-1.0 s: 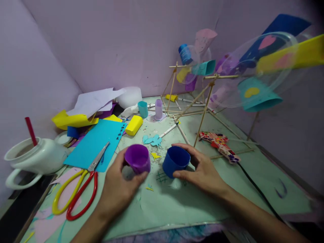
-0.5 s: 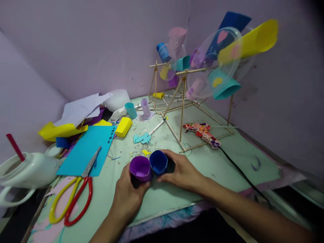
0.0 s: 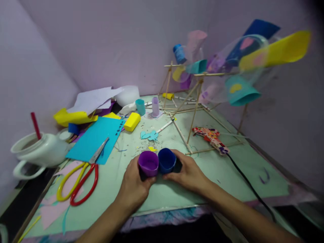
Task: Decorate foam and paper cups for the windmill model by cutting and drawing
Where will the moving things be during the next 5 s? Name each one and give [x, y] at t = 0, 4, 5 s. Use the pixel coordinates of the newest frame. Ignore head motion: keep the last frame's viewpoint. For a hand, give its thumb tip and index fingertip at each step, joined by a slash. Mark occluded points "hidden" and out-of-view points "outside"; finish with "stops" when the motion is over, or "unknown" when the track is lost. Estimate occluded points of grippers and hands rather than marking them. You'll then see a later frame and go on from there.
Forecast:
purple foam cup: [148, 164] [121, 140] [121, 140]
dark blue foam cup: [167, 161] [182, 157] [182, 157]
scissors with red and yellow handles: [89, 166] [143, 168] [144, 167]
left hand: [153, 174]/[147, 156] [137, 174]/[143, 153] [135, 176]/[146, 153]
right hand: [161, 177]/[162, 153] [176, 156]/[173, 152] [177, 154]/[173, 152]

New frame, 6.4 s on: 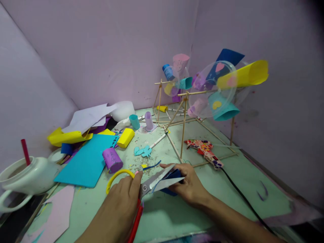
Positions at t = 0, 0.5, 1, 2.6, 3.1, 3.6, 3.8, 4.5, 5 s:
dark blue foam cup: [172, 182] [171, 183] [172, 182] [159, 176] [155, 190] [155, 183] [154, 185] [151, 176] [151, 181]
scissors with red and yellow handles: [142, 191] [142, 192] [143, 192] hidden hidden [78, 186] stops
left hand: [129, 195]/[141, 174] [127, 197]/[141, 178] [131, 202]/[142, 178] unknown
right hand: [162, 185]/[157, 182] [160, 181]/[158, 181] [160, 184]/[158, 186] [156, 177]/[154, 163] [168, 209]/[146, 165] [151, 214]/[145, 170] [148, 204]/[145, 173] [149, 184]/[148, 166] [143, 198]/[155, 156]

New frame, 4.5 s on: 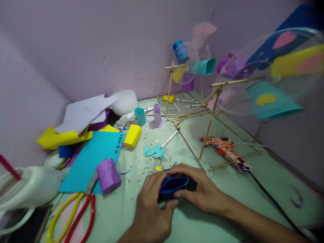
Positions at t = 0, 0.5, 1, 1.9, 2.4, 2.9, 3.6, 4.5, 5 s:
purple foam cup: [108, 176] [108, 176] [108, 176] [155, 196] [157, 195] [156, 192] [157, 195] [121, 174] [108, 176]
dark blue foam cup: [173, 187] [172, 190] [179, 187] [178, 191] [179, 191] [176, 186] [178, 191] [170, 180] [170, 186]
left hand: [172, 199]/[168, 177] [129, 184]/[119, 176] [153, 200]/[154, 189] [161, 206]/[149, 179] [162, 204]/[150, 178] [163, 204]/[150, 178] [160, 211]/[148, 176] [127, 186]/[122, 168] [92, 192]/[71, 174]
right hand: [173, 198]/[168, 176] [165, 212]/[172, 161] [173, 196]/[176, 158] [171, 207]/[171, 174] [178, 206]/[170, 175] [175, 206]/[171, 175] [180, 212]/[172, 171] [169, 198]/[164, 173] [177, 164]/[165, 144]

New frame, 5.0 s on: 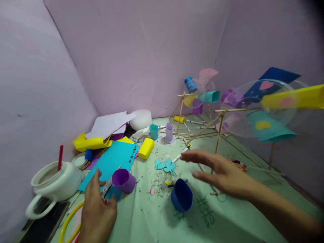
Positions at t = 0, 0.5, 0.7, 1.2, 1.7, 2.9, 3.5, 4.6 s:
yellow foam cup: [146, 148] [143, 150] [147, 169] [155, 196] [160, 196] [151, 193] [152, 194] [154, 195]
left hand: [111, 191]/[97, 171] [120, 205]/[125, 200] [142, 198]/[128, 179] [166, 211]/[157, 195] [168, 211]/[163, 199] [168, 209]/[157, 194] [171, 209]/[158, 196] [170, 208]/[159, 198]
right hand: [188, 174]/[178, 155] [148, 146]/[144, 136] [159, 170]/[138, 150] [190, 213]/[180, 167] [183, 219]/[173, 188] [183, 216]/[175, 185] [186, 225]/[177, 177] [171, 141]/[170, 141]

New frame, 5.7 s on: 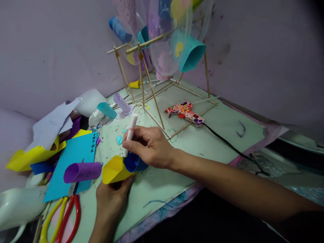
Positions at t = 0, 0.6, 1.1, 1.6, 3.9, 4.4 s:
yellow foam cup: [116, 170] [116, 170] [102, 173] [88, 199] [130, 166] [121, 156]
scissors with red and yellow handles: [69, 197] [69, 197] [69, 197] [69, 197] hidden [118, 163]
white marker pen: [130, 135] [134, 128] [140, 132] hidden [135, 130] [135, 130]
left hand: [132, 171]/[124, 167] [132, 172]/[125, 169] [118, 177]/[110, 167] [87, 225]/[101, 182] unknown
right hand: [121, 145]/[125, 146] [125, 136]/[126, 138] [141, 136]/[126, 127] [110, 155]/[102, 141] [115, 178]/[123, 155] [117, 158]/[119, 149]

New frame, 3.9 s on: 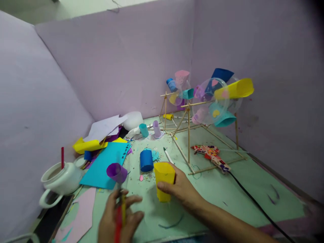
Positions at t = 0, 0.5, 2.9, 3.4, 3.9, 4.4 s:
yellow foam cup: [164, 180] [160, 169] [169, 170] stops
scissors with red and yellow handles: hidden [148, 174] hidden hidden [142, 185] [141, 186]
right hand: [156, 184]/[158, 169] [160, 170]/[156, 164] [165, 171]/[164, 166] stops

